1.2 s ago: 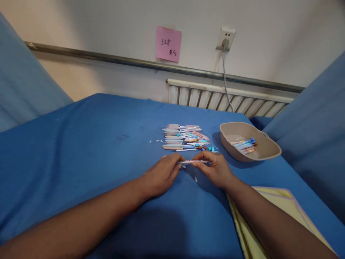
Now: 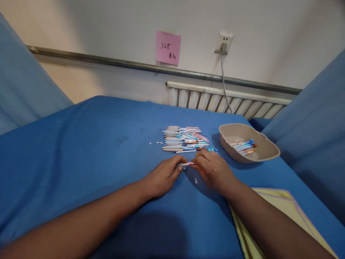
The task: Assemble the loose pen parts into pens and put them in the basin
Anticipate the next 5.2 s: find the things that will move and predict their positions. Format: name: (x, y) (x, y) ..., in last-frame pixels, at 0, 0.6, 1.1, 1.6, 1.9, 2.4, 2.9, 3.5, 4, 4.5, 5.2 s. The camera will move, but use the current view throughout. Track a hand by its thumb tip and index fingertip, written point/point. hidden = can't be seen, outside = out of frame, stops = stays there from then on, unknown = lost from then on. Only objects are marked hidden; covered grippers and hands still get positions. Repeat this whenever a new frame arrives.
grey-grip pen barrel with refill: (182, 165) (182, 168) (183, 169) (182, 169) (182, 167) (183, 169) (181, 168) (179, 177) (177, 174) (176, 175) (187, 160)
pink patterned pen upper barrel: (190, 163) (189, 168) (190, 169) (188, 168) (189, 166) (191, 169) (193, 162) (195, 162) (194, 159) (193, 159) (196, 140)
left hand: (185, 166)/(190, 167) (183, 170)/(190, 169) (184, 171)/(190, 171) (185, 170)/(188, 170) (184, 169)/(188, 170) (185, 170)/(190, 169) (186, 166)/(187, 166) (190, 167)/(190, 172) (188, 169)/(188, 169) (188, 168)/(186, 170) (194, 151)/(192, 154)
right hand: (194, 165)/(193, 166) (191, 169)/(193, 170) (192, 167)/(192, 168) (191, 169)/(190, 164) (193, 167)/(192, 170) (193, 166)/(192, 167) (196, 157)/(198, 157) (202, 149)/(195, 152) (205, 149)/(198, 152) (203, 149)/(203, 154) (197, 143)/(195, 149)

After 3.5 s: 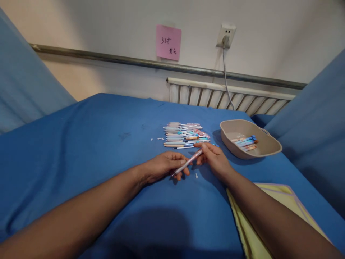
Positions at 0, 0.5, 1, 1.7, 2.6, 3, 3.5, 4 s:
grey-grip pen barrel with refill: (179, 170) (177, 168) (176, 169) (187, 154) hidden hidden hidden hidden
pink patterned pen upper barrel: (195, 156) (194, 153) (193, 154) (196, 135) hidden hidden hidden hidden
left hand: (190, 161)/(190, 167) (187, 163)/(188, 163) (188, 162)/(186, 164) (194, 145)/(192, 148) (243, 135)/(239, 132) (201, 126)/(198, 128) (176, 148)/(178, 149) (182, 149)/(182, 149)
right hand: (201, 144)/(195, 147) (204, 144)/(198, 147) (202, 144)/(203, 149) (197, 138)/(196, 144) unknown

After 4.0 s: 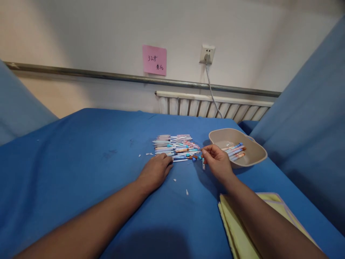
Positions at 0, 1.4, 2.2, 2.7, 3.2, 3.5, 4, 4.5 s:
white pen refill: (182, 160) (192, 158) (191, 154) (193, 155) (206, 148) (207, 146) (198, 155) (196, 157)
pale blue pen barrel: hidden hidden hidden (174, 160) (190, 164) (194, 163) (170, 158) (170, 160)
left hand: (173, 166)/(173, 165) (162, 161)/(163, 160) (166, 163)/(167, 164) (165, 163)/(166, 163) (191, 169)/(188, 163) (194, 167)/(193, 163) (178, 162)/(174, 167) (179, 164)/(175, 167)
right hand: (202, 150)/(202, 152) (196, 156)/(196, 157) (202, 150)/(200, 154) (203, 151)/(201, 154) (218, 143)/(214, 145) (219, 142)/(214, 146) (208, 149)/(205, 153) (207, 151)/(204, 155)

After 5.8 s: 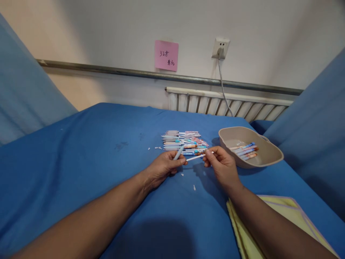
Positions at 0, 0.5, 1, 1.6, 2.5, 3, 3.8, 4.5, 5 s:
white pen refill: (197, 157) (197, 156) (202, 150) (201, 152) (198, 162) (190, 154) hidden hidden hidden
pale blue pen barrel: (178, 153) (176, 151) (182, 152) (181, 153) (184, 173) (181, 167) (189, 165) (187, 168) (186, 170)
turquoise pen upper barrel: hidden hidden hidden hidden hidden (210, 156) (203, 156) (201, 162) (199, 166)
left hand: (188, 160)/(184, 162) (184, 151)/(184, 158) (185, 153)/(184, 160) (184, 154)/(184, 161) (192, 168)/(193, 172) (188, 162)/(189, 162) (192, 169)/(192, 170) (191, 169)/(192, 170) (193, 173)/(191, 171)
right hand: (207, 151)/(206, 154) (204, 152)/(203, 156) (212, 147)/(210, 152) (212, 147)/(210, 153) (202, 157)/(192, 156) (212, 162)/(212, 156) (201, 156)/(202, 150) (195, 166)/(196, 163) (194, 169)/(194, 168)

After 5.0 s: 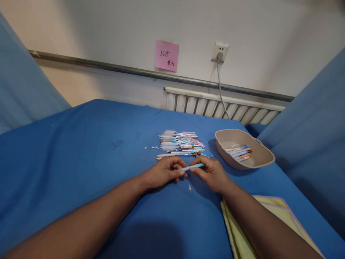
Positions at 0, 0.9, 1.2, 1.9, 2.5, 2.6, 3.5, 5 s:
pale blue pen barrel: (183, 170) (184, 168) (185, 169) (181, 169) (179, 169) (178, 167) (182, 166) (178, 160)
turquoise pen upper barrel: (196, 166) (193, 166) (194, 167) (192, 169) (186, 170) (193, 169) (192, 167) (187, 158)
blue pen clicker cap: hidden hidden (211, 156) (211, 156) (211, 156) (211, 156) hidden (197, 157)
left hand: (189, 173)/(188, 171) (189, 171)/(187, 172) (187, 172)/(187, 174) (186, 171)/(186, 175) (186, 172)/(188, 171) (185, 171)/(188, 167) (184, 168)/(185, 170) (180, 161)/(182, 163)
right hand: (191, 169)/(191, 169) (194, 169)/(189, 169) (191, 171)/(190, 169) (187, 172)/(188, 172) (187, 169)/(189, 173) (187, 170)/(188, 169) (197, 157)/(195, 163) (197, 160)/(197, 160)

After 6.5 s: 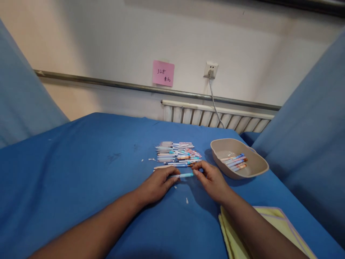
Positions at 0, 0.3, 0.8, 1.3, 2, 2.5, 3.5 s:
pale blue pen barrel: (176, 176) (177, 180) (179, 178) (178, 178) (177, 177) (181, 182) (175, 191)
blue pen clicker cap: (195, 172) (198, 174) (203, 177) (199, 180) (196, 174) (198, 170) (198, 169)
left hand: (179, 178)/(180, 181) (180, 180)/(182, 184) (181, 180)/(182, 182) (180, 179)/(182, 182) (180, 180)/(182, 182) (187, 182)/(186, 185) (186, 183)/(187, 187)
right hand: (195, 171)/(192, 171) (195, 166)/(191, 167) (205, 182)/(211, 183) (203, 183)/(201, 185) (198, 176)/(193, 178) (197, 168)/(192, 169) (201, 164)/(190, 166)

